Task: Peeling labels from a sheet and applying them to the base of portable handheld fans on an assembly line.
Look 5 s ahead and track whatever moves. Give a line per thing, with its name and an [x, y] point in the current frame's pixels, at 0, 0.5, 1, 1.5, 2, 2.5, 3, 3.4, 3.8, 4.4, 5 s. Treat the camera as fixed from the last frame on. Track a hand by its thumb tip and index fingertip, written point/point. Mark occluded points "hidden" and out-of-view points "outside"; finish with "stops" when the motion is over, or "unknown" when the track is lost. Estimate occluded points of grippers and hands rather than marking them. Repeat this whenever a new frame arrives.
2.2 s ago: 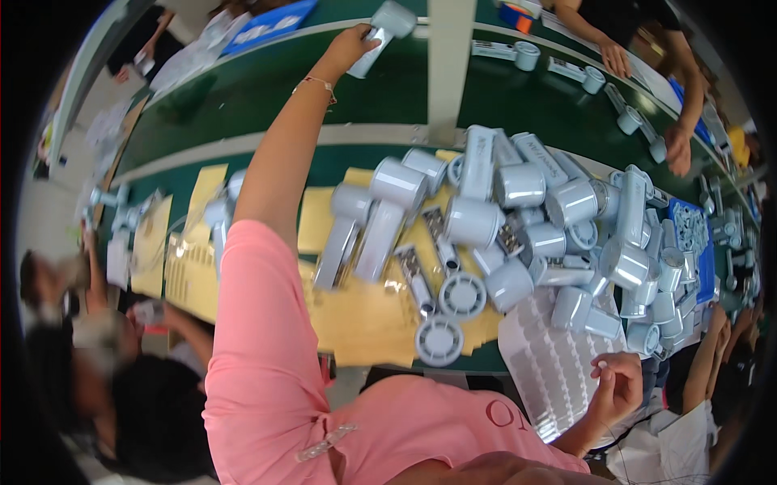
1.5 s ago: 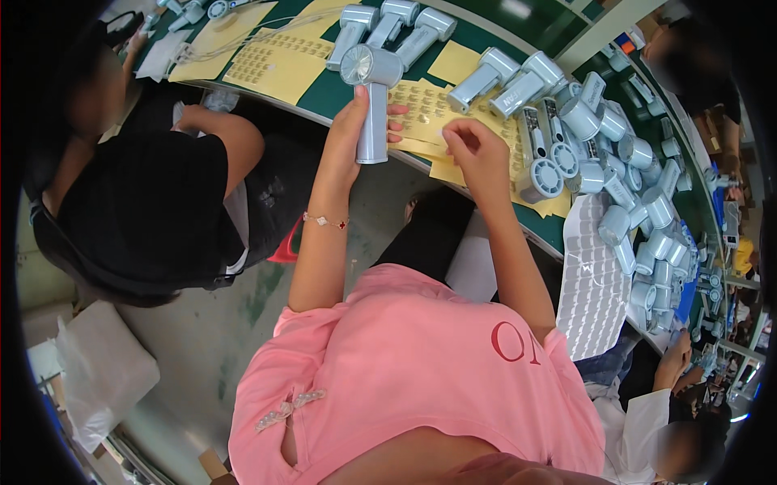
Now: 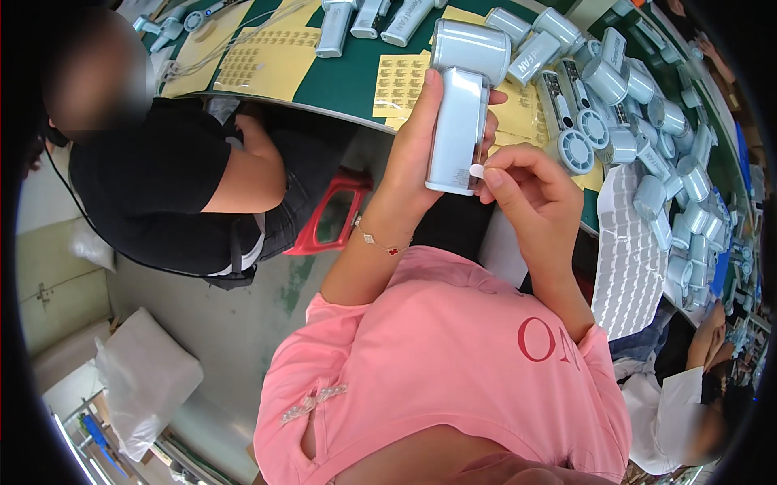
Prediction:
light blue handheld fan: [463, 99] [472, 108] [465, 111] [385, 3] [403, 18] [441, 49] hidden hidden hidden hidden hidden
light blue handheld fan: [657, 4] [657, 4] [657, 4] [657, 4] [657, 4] [657, 4] outside outside [450, 44] [394, 69] [409, 93]
small white sticker tab: [477, 171] [480, 174] [472, 176] [559, 172] [576, 200] [628, 237] [668, 250] [662, 255] [477, 132] [460, 84] [470, 104]
left hand: [419, 68]/[500, 98] [432, 74]/[505, 101] [424, 78]/[498, 101] [398, 15]/[377, 26] [393, 44]/[374, 18] outside outside outside [383, 29]/[459, 43] [389, 62]/[422, 77] [410, 95]/[427, 107]
right hand: [488, 177]/[487, 162] [489, 182]/[491, 166] [480, 184]/[486, 173] [564, 180]/[566, 174] [581, 206]/[582, 201] [628, 241]/[634, 237] [673, 250]/[670, 257] [664, 255]/[662, 257] [488, 135]/[489, 134] [464, 85]/[468, 82] [473, 108]/[475, 106]

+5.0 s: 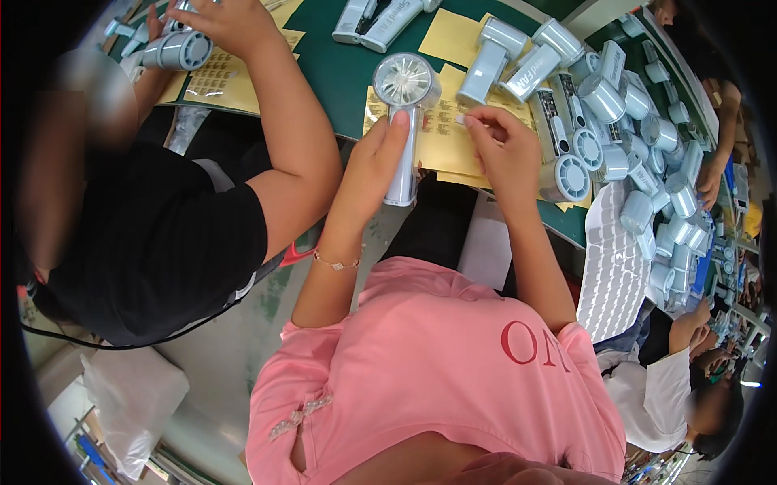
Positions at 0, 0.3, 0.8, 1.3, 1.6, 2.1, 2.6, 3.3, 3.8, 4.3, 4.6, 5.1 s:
light blue handheld fan: [404, 119] [412, 110] [415, 110] [466, 131] [477, 137] [482, 144] [479, 146] outside outside stops
light blue handheld fan: [654, 41] [654, 41] [654, 41] [654, 41] [654, 41] [654, 41] [654, 41] [654, 41] [654, 41] outside outside [437, 68]
small white sticker tab: [461, 119] [452, 125] [452, 131] [478, 206] [488, 214] [487, 220] [483, 219] [571, 230] [640, 272] [644, 282] [636, 300] [478, 120]
left hand: [400, 113]/[416, 121] [409, 101]/[423, 117] [414, 101]/[423, 120] [423, 98]/[503, 121] [435, 99]/[515, 125] [437, 104]/[521, 131] [429, 107]/[514, 129] outside/[338, 1] outside outside outside [425, 60]/[442, 66]
right hand: [465, 124]/[467, 121] [458, 124]/[459, 121] [457, 135]/[460, 130] [491, 213]/[492, 200] [499, 221]/[499, 205] [499, 224]/[500, 212] [493, 221]/[495, 212] [575, 238]/[577, 233] [641, 271]/[644, 272] [648, 281]/[647, 285] [635, 295]/[638, 296] [481, 126]/[485, 122]

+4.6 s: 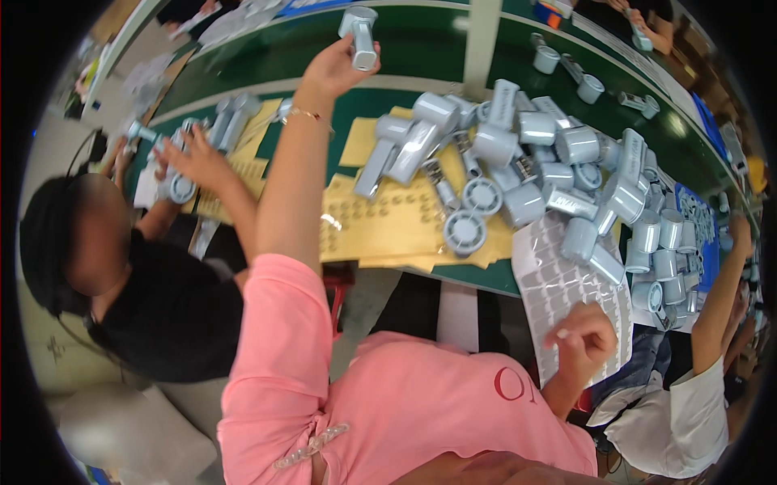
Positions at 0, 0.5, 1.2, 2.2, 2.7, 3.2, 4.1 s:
light blue handheld fan: [361, 34] [312, 185] [371, 201] [356, 205] [368, 223] [370, 228] [365, 208]
small white sticker tab: [562, 333] [388, 208] [403, 214] [402, 275] [388, 284] [385, 287] [426, 274]
small clear printed label: hidden hidden hidden [392, 278] [378, 287] [374, 289] [371, 268]
left hand: [344, 30]/[368, 39] [314, 182]/[344, 176] [376, 211]/[377, 213] [335, 198]/[392, 198] [344, 206]/[415, 213] [343, 210]/[416, 216] [333, 196]/[394, 198]
right hand: [559, 329]/[566, 329] [391, 213]/[394, 208] [406, 218]/[409, 214] [407, 271]/[409, 265] [396, 287]/[396, 278] [394, 291]/[394, 280] [436, 277]/[438, 271]

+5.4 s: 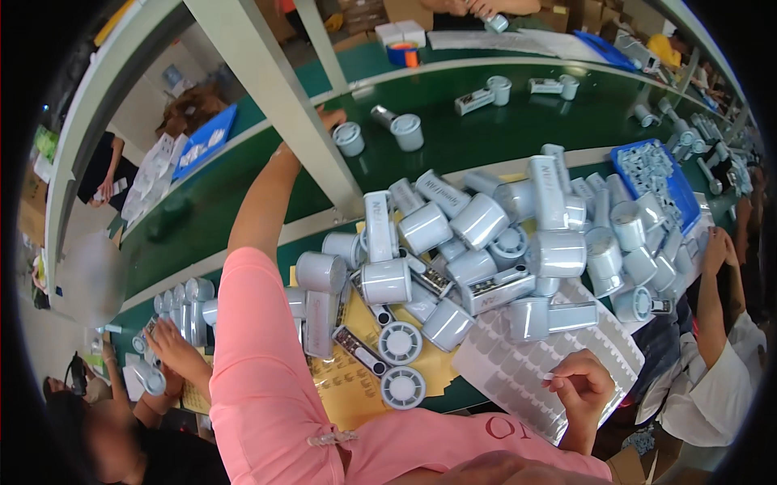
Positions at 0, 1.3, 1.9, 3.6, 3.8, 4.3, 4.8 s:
light blue handheld fan: [345, 135] [280, 406] [303, 388] [311, 432] [310, 434] [308, 437] [243, 353]
small white sticker tab: [548, 377] [336, 382] [338, 368] [339, 480] [338, 480] [342, 478] [383, 458]
left hand: [324, 135]/[337, 124] [265, 409]/[289, 386] [292, 390]/[315, 386] [272, 427]/[321, 413] [271, 428]/[319, 416] [270, 435]/[316, 417] [233, 356]/[242, 344]
right hand: [552, 381]/[559, 373] [338, 386]/[338, 380] [338, 370]/[341, 363] [345, 482]/[340, 476] [346, 482]/[341, 476] [349, 477]/[343, 473] [387, 456]/[374, 440]

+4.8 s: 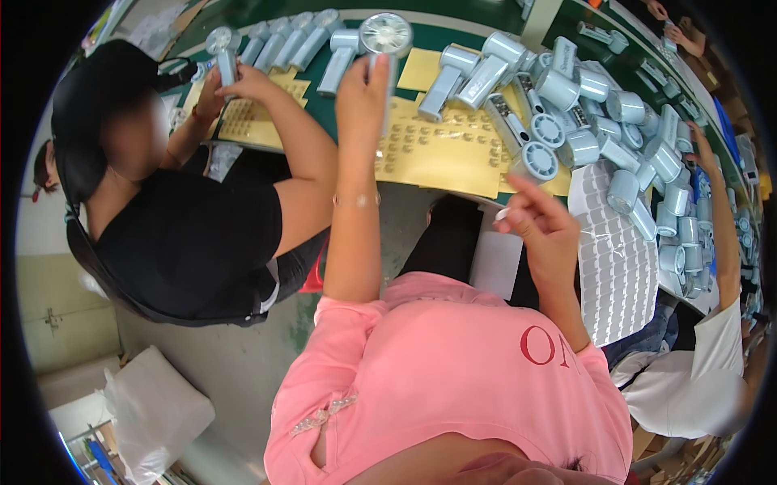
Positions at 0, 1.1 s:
small white sticker tab: [501, 215] [627, 236]
left hand: [383, 56]/[379, 64] outside
right hand: [510, 211]/[507, 188] [628, 232]/[628, 232]

